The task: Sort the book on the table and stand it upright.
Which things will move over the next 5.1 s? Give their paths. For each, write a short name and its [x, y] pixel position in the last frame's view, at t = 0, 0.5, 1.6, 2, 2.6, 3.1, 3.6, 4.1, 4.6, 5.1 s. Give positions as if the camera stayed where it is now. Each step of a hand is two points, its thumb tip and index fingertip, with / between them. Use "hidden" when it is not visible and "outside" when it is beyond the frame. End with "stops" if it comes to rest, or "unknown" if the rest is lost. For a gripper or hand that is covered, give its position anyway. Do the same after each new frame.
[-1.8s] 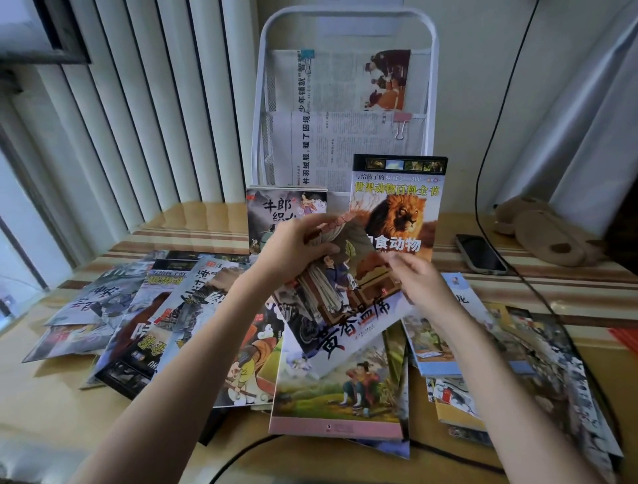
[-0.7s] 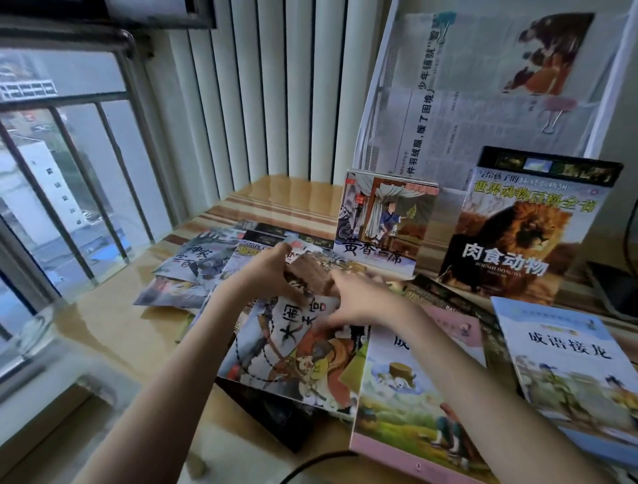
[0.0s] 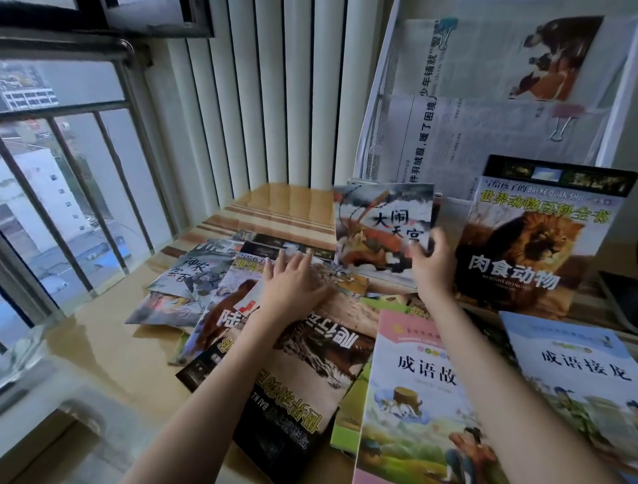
pink idiom story book (成语故事): [424, 409] [424, 409] [487, 345] [512, 349] outside outside outside outside outside outside
blue idiom chain book (成语接龙): [578, 389] [578, 389] [608, 378] [620, 367] outside outside outside outside hidden hidden
zodiac picture book with dragon (十二生肖): hidden hidden outside outside outside outside outside outside [503, 384] [455, 363]
yellow idiom chain book (成语接龙): hidden hidden hidden outside outside outside outside outside [387, 390] [379, 412]
blue shark book (水中动物): hidden hidden hidden hidden hidden outside outside outside [421, 441] [428, 459]
left hand: [333, 279]/[311, 245] [344, 284]/[341, 274] [469, 302]/[475, 301] [508, 291]/[482, 259] [614, 392]/[614, 379] [605, 373]/[582, 371] [637, 380]/[618, 383] outside/[632, 434] [430, 325]/[412, 325] [395, 295]/[393, 329]
right hand: [414, 239]/[421, 240] [410, 299]/[422, 286] outside [570, 322]/[552, 327] outside outside outside outside outside [434, 378]/[473, 307]

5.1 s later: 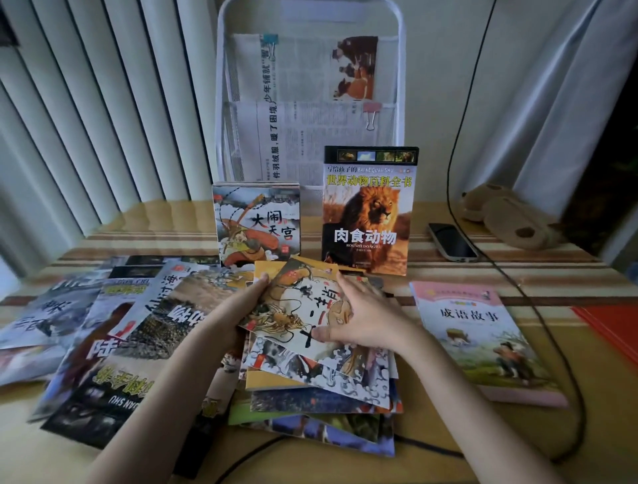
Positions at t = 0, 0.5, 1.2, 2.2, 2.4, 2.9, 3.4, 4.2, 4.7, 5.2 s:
zodiac picture book with dragon (十二生肖): [304, 309] [323, 320] [306, 314] [256, 223] stops
yellow idiom chain book (成语接龙): [269, 377] [269, 377] [269, 377] [269, 377] [269, 377] [269, 377] [312, 329] [474, 341] [496, 339] [496, 339]
bunch of picture books with Pigsy watermelon cover (猪八戒吃西瓜): hidden hidden hidden [361, 291] [361, 291] [361, 291] [361, 291] [361, 291] [347, 326] [365, 312]
left hand: [274, 277]/[280, 307] [272, 290]/[263, 272] [257, 279]/[275, 247] [232, 266]/[213, 250] [220, 267]/[217, 263] [208, 255]/[209, 252] [294, 296]/[271, 258] [449, 324]/[435, 290] [335, 296]/[311, 264] [302, 283]/[305, 277]
right hand: [308, 333]/[335, 269] [336, 339]/[360, 282] [336, 279]/[344, 263] [291, 233]/[298, 227] [292, 232]/[300, 225] [291, 229]/[308, 215] [317, 300]/[338, 274] [481, 307]/[479, 287] [362, 305]/[391, 331] [389, 302]/[404, 296]

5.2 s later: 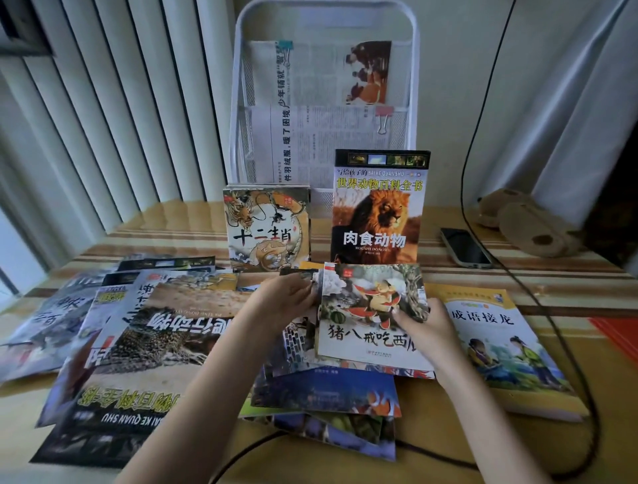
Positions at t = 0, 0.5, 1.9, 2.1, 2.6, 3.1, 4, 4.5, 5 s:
bunch of picture books with Pigsy watermelon cover (猪八戒吃西瓜): [371, 314] [366, 280] [356, 271] [355, 270] [364, 264] [369, 266] [351, 237] [339, 228] [334, 244]
left hand: [309, 284]/[312, 277] [305, 240]/[317, 246] [256, 220]/[272, 221] [251, 222]/[268, 223] [288, 229]/[296, 221] [276, 224]/[284, 222] [288, 241]/[295, 236] [299, 240]/[294, 242] [311, 275]/[289, 241]
right hand: [396, 305]/[411, 300] [392, 277]/[421, 252] [398, 281]/[403, 269] [398, 282]/[402, 270] [392, 269]/[404, 253] [413, 268]/[436, 248] [388, 238]/[414, 210] [371, 247]/[405, 229] [364, 269]/[394, 250]

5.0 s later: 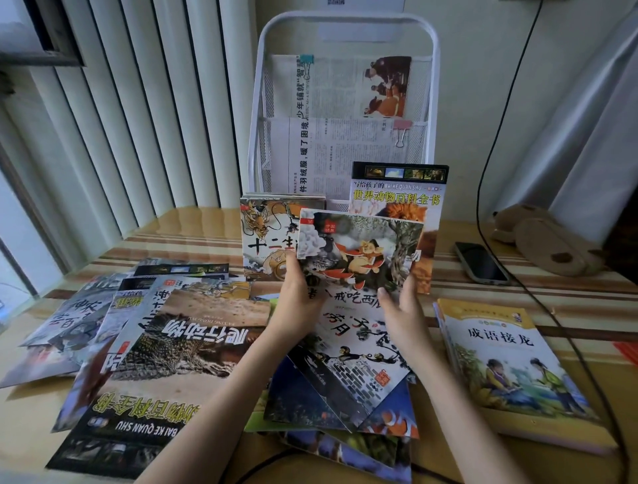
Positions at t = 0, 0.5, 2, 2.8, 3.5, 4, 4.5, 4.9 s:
bunch of picture books with Pigsy watermelon cover (猪八戒吃西瓜): [356, 261] [375, 260] [254, 231] [254, 231] [254, 231] hidden hidden hidden
monkey and moon picture book (猴子捞月): [349, 357] [349, 357] [349, 357] [340, 334] [316, 258] [277, 235] [287, 237] [285, 238]
blue shark book (水中动物): [299, 399] [299, 399] [299, 399] [299, 399] [299, 399] [299, 399] [299, 399] [324, 343]
left hand: [325, 287]/[304, 252] [334, 286]/[324, 258] [269, 277]/[278, 286] [335, 343]/[308, 298] [298, 292]/[288, 248] [263, 283]/[238, 240] [262, 281]/[249, 238] [302, 277]/[294, 283]
right hand: [379, 283]/[410, 264] [396, 283]/[424, 263] [369, 283]/[372, 267] [378, 305]/[369, 263] [340, 278]/[353, 262] [315, 244]/[319, 245] [319, 253]/[331, 269] [347, 277]/[361, 267]

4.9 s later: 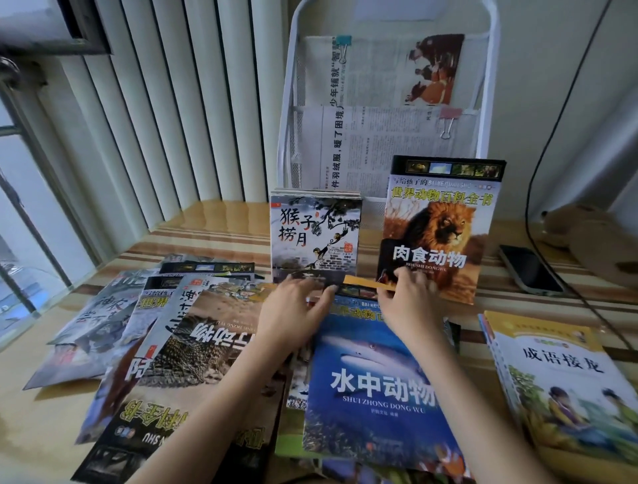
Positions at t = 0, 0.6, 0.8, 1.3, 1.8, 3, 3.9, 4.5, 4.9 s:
blue shark book (水中动物): [374, 374] [426, 364] [437, 323] [427, 227] [432, 226] [440, 228] stops
grey wave picture book (精卫填海): hidden [357, 373] [357, 373] [357, 373] [357, 373] [344, 251] [316, 243] stops
yellow idiom story book (成语故事): hidden hidden hidden hidden hidden [378, 364] [382, 345] [372, 341] [403, 343]
left hand: [335, 284]/[324, 288] [386, 300]/[375, 255] [394, 307]/[376, 257] [395, 253]/[381, 225] [383, 251]/[374, 208] [322, 224]/[305, 205] [383, 298]/[367, 273] [486, 342]/[475, 311] [374, 304]/[366, 270]
right hand: [382, 283]/[397, 272] [435, 330]/[458, 285] [480, 285]/[515, 253] [440, 270]/[479, 228] [452, 276]/[481, 246] [372, 240]/[395, 234] [436, 269]/[443, 274] [500, 332]/[513, 311] [416, 317]/[438, 295]

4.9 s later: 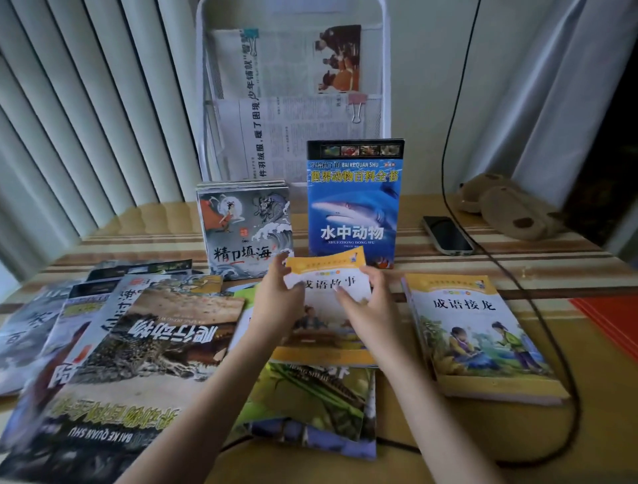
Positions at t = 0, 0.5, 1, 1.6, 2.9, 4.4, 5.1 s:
reptile book with crocodile cover (爬行动物): [140, 367] [140, 367] [140, 367] [140, 367] [140, 367] [183, 359] [283, 266]
yellow idiom story book (成语故事): [324, 309] [470, 333] [481, 327] stops
green insect book (昆虫世界): [314, 394] [314, 394] [316, 331] [375, 209] [361, 203] stops
three monks picture book (三个和尚): hidden hidden hidden [300, 196] [246, 234] [243, 233] hidden
green idiom puzzle book (成语填字): [244, 324] [244, 324] [244, 324] [244, 324] [244, 324] [286, 330] [446, 320]
left hand: [300, 280]/[292, 250] [437, 326]/[410, 293] [294, 297]/[275, 267] [313, 200]/[321, 205] [253, 248]/[206, 207] [188, 312]/[137, 272] [258, 190]/[246, 194]
right hand: [336, 286]/[357, 264] [459, 303]/[473, 286] [336, 311]/[353, 275] [392, 227]/[397, 221] [276, 295]/[289, 269] [319, 280]/[331, 261] [369, 258]/[376, 245]

